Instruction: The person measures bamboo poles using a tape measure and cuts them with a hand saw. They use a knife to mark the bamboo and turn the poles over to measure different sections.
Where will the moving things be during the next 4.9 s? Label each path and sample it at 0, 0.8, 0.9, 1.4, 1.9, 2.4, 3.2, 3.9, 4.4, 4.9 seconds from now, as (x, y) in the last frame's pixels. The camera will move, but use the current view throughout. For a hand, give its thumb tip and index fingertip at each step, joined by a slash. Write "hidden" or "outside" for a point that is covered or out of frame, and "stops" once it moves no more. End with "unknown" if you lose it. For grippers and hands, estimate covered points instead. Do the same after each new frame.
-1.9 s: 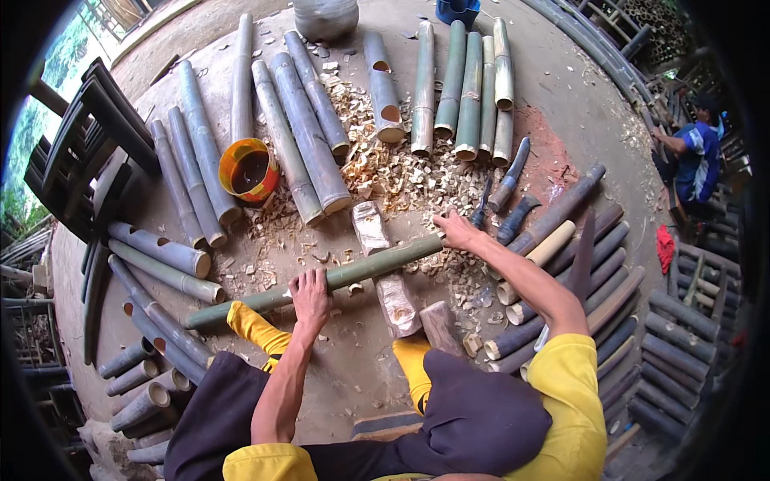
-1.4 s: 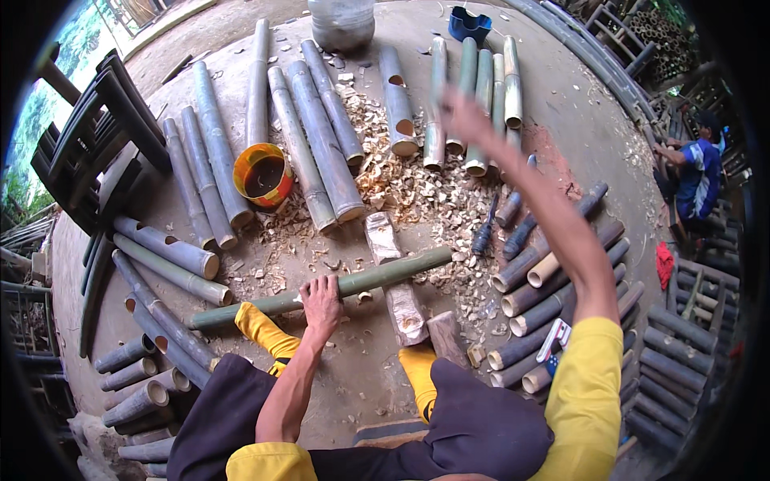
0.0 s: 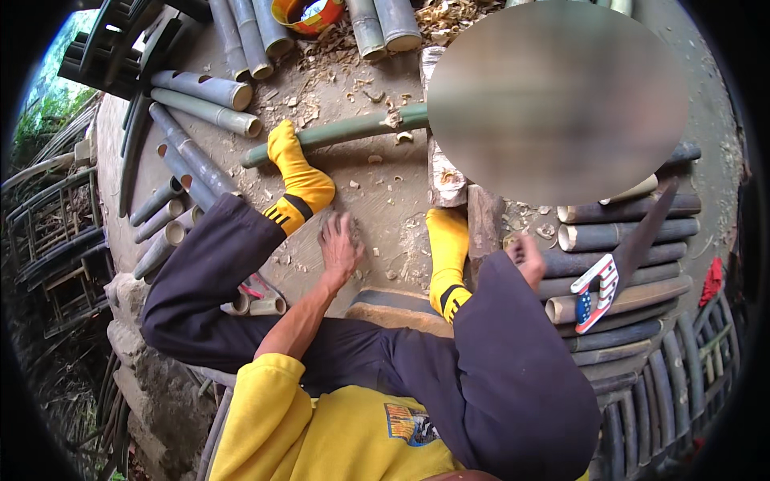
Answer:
long green bamboo pole: (359, 127) (359, 127) (359, 127) (359, 127) (359, 127) (423, 117) (420, 118) stops
yellow and black tape measure: hidden (520, 298) (513, 257) (478, 206) (398, 153) (401, 142) (407, 135) stops
curved knife with dark handle: (604, 130) (604, 130) (604, 130) (604, 130) (604, 130) (592, 142) (501, 112) (493, 110) stops
left hand: (359, 243)/(349, 213) (449, 239)/(454, 213) (494, 247)/(500, 217) (492, 219)/(486, 202) (414, 146)/(392, 139) (416, 129)/(393, 120) (420, 127)/(398, 118) stops
right hand: (509, 248)/(516, 231) (501, 296)/(527, 289) (500, 256)/(520, 252) (488, 225)/(495, 192) (570, 115)/(569, 119) (592, 124)/(613, 118) (503, 125)/(517, 121) (495, 123)/(510, 116) (490, 125)/(504, 117) (490, 125)/(503, 117)

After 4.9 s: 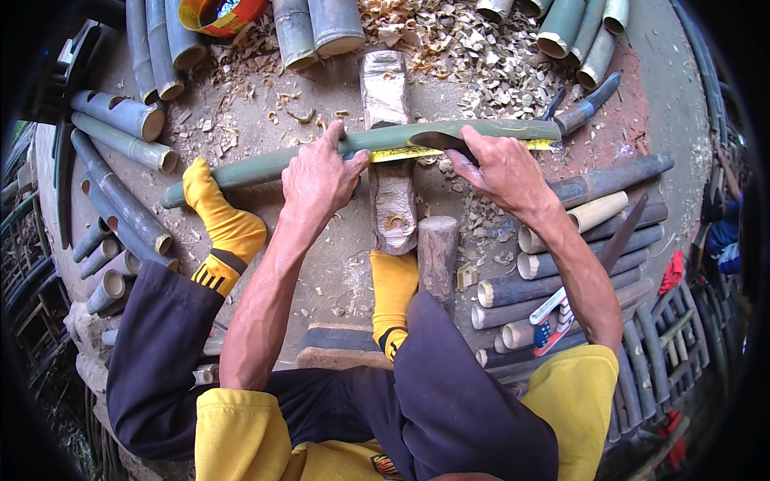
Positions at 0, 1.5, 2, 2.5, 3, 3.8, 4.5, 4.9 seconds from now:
long green bamboo pole: (359, 143) (358, 144) (365, 141) (365, 143) (365, 143) (385, 126) (400, 131) (398, 137)
yellow and black tape measure: (349, 160) (349, 159) (352, 157) (325, 251) (303, 244) (306, 232) hidden hidden
curved knife with dark handle: (454, 144) (453, 133) (542, 115) (598, 159) (583, 151) stops
hand saw with flag-pattern handle: (605, 260) (605, 260) (605, 260) (605, 260) (605, 260) (597, 283) (515, 257) (507, 238)
left hand: (364, 156)/(338, 136) (365, 156)/(339, 135) (365, 154)/(340, 137) (339, 234)/(324, 237) (314, 237)/(306, 240) (332, 149)/(335, 119) (464, 124)/(439, 115) (471, 133)/(441, 118)
right hand: (453, 157)/(471, 145) (450, 145)/(469, 135) (484, 90)/(501, 92) (608, 139)/(636, 145) (585, 135)/(604, 140) (531, 316)/(546, 303) (484, 345)/(508, 322) (484, 319)/(509, 297)

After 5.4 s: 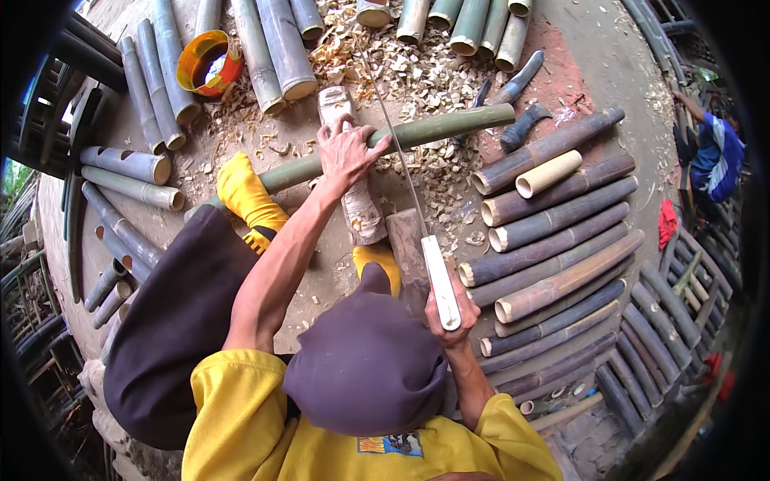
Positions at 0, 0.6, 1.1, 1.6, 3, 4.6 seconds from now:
hand saw with flag-pattern handle: (415, 202) (419, 235) (414, 230) (408, 200) (413, 179) (418, 248)
left hand: (385, 139)/(370, 133) (386, 144)/(369, 133) (372, 160)/(366, 138) (377, 156)/(371, 141) (379, 155)/(374, 140) (362, 148)/(362, 137)
right hand: (435, 295)/(448, 269) (441, 329)/(454, 304) (435, 330)/(447, 307) (435, 307)/(445, 286) (424, 264)/(434, 235) (439, 299)/(441, 282)

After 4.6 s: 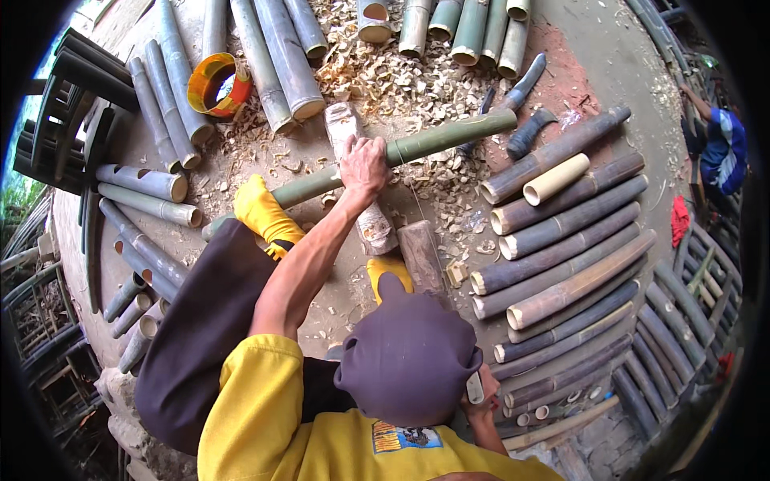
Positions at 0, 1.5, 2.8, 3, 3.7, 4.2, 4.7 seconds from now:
long green bamboo pole: (359, 165) (369, 156) (296, 194) stops
yellow and black tape measure: hidden (324, 264) (294, 225) (287, 217) (247, 358) (248, 349) (222, 299)
blue-gray bamboo tube with two holes: (144, 272) (144, 272) (144, 272) (144, 272) (156, 282) (152, 274) (250, 220)
left hand: (380, 163)/(379, 152) (383, 165)/(378, 147) (351, 272)/(350, 232) (313, 236)/(308, 191) (236, 355)/(239, 351) (244, 343)/(246, 338) (228, 294)/(223, 288)
right hand: (457, 307)/(459, 291) (472, 380)/(483, 356) (575, 250)/(582, 221) (438, 133)/(425, 91) (211, 314)/(194, 280) (191, 263)/(170, 264) (301, 115)/(270, 113)

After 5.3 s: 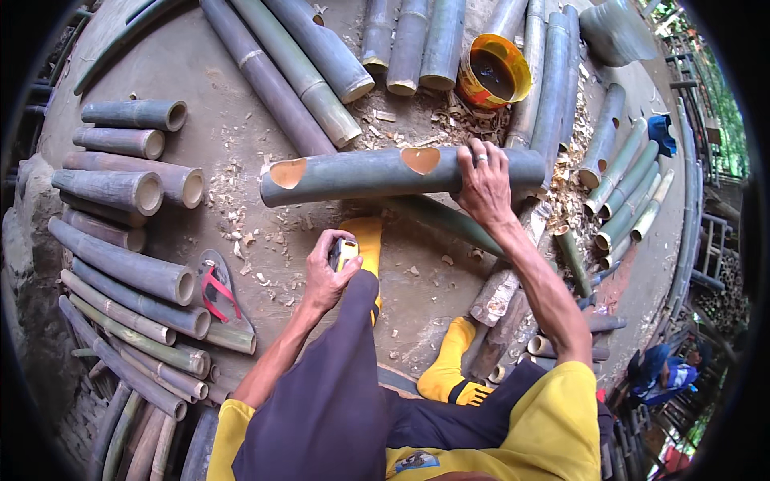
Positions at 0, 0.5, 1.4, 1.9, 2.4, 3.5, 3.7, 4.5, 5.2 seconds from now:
yellow and black tape measure: (345, 254) (382, 234) (361, 222) (297, 190) (272, 137) (281, 136) (279, 136) (277, 134) (226, 200)
blue-gray bamboo tube with two holes: (403, 172) (408, 161) (408, 161) (408, 161) (408, 161) (408, 161) (408, 161) (408, 161) (390, 161)
left hand: (360, 257)/(349, 240) (395, 240)/(377, 194) (379, 235)/(363, 181) (308, 193)/(290, 192) (288, 134)/(267, 129) (291, 137)/(280, 129) (291, 137)/(281, 128) (292, 138)/(282, 129) (231, 167)/(242, 176)
right hand: (465, 180)/(457, 146) (435, 211)/(430, 173) (411, 200)/(413, 162) (458, 200)/(457, 193) (454, 181)/(453, 175) unknown

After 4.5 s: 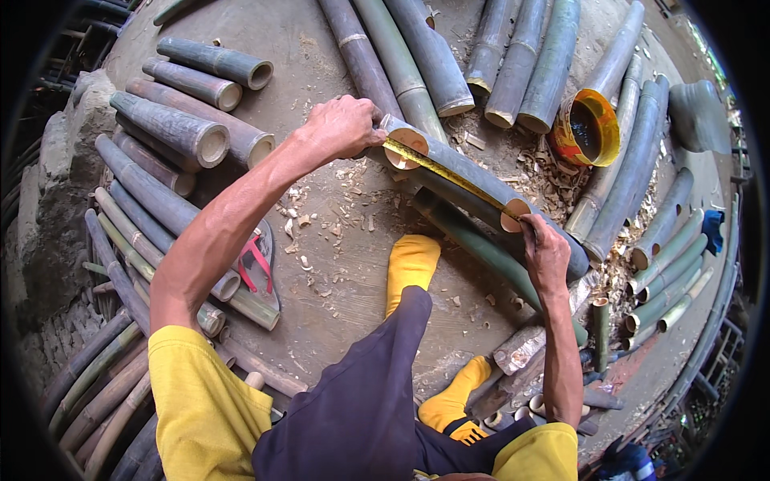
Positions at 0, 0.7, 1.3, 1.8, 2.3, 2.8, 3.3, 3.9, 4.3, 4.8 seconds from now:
yellow and black tape measure: (371, 127) (299, 178) (310, 177) (448, 258) (515, 336) (520, 305) (483, 261) (494, 267) (487, 258) (491, 270)
curved knife with dark handle: (593, 375) (593, 375) (593, 375) (593, 375) (593, 375) (593, 375) (588, 371) (598, 397) (605, 383) (547, 305)
blue-gray bamboo tube with two holes: (484, 191) (467, 186) (360, 144) (381, 166) stops
left hand: (383, 136)/(373, 123) (314, 146)/(321, 158) (303, 140)/(328, 147) (478, 248)/(461, 248) (531, 343)/(515, 339) (529, 306)/(515, 291) (496, 264)/(494, 239) (507, 273)/(504, 249) (499, 266)/(497, 241) (504, 274)/(501, 250)
right hand: (526, 226)/(527, 218) (538, 266)/(548, 216) (341, 181)/(363, 157) (568, 391)/(577, 374) (565, 364)/(565, 352) (568, 324)/(567, 323) (590, 369)/(599, 373) (605, 395)/(602, 392) (605, 378)/(608, 370) (544, 315)/(553, 313)

